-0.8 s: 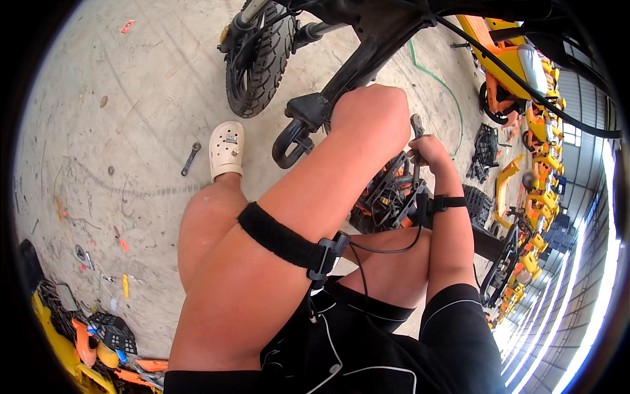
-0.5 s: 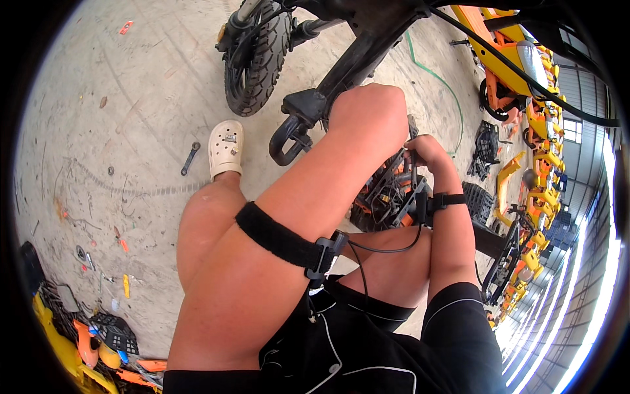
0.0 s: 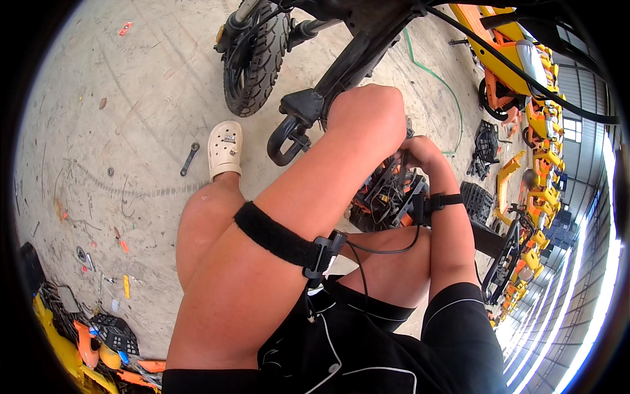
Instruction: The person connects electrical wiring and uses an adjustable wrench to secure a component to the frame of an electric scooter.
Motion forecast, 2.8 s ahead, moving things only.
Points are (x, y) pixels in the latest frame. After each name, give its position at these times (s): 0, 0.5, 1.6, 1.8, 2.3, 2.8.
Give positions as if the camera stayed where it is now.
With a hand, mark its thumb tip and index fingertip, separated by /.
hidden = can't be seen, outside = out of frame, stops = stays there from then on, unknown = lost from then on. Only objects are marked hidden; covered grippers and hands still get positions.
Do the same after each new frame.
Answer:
metal adjustable wrench: (408, 131) (407, 133) (411, 134) (410, 133) (410, 136) (418, 121)
right hand: (401, 145)/(399, 151) (402, 144)/(404, 145) (403, 144)/(401, 149) (401, 142)/(398, 146) (402, 145)/(404, 149) (425, 129)/(424, 127)

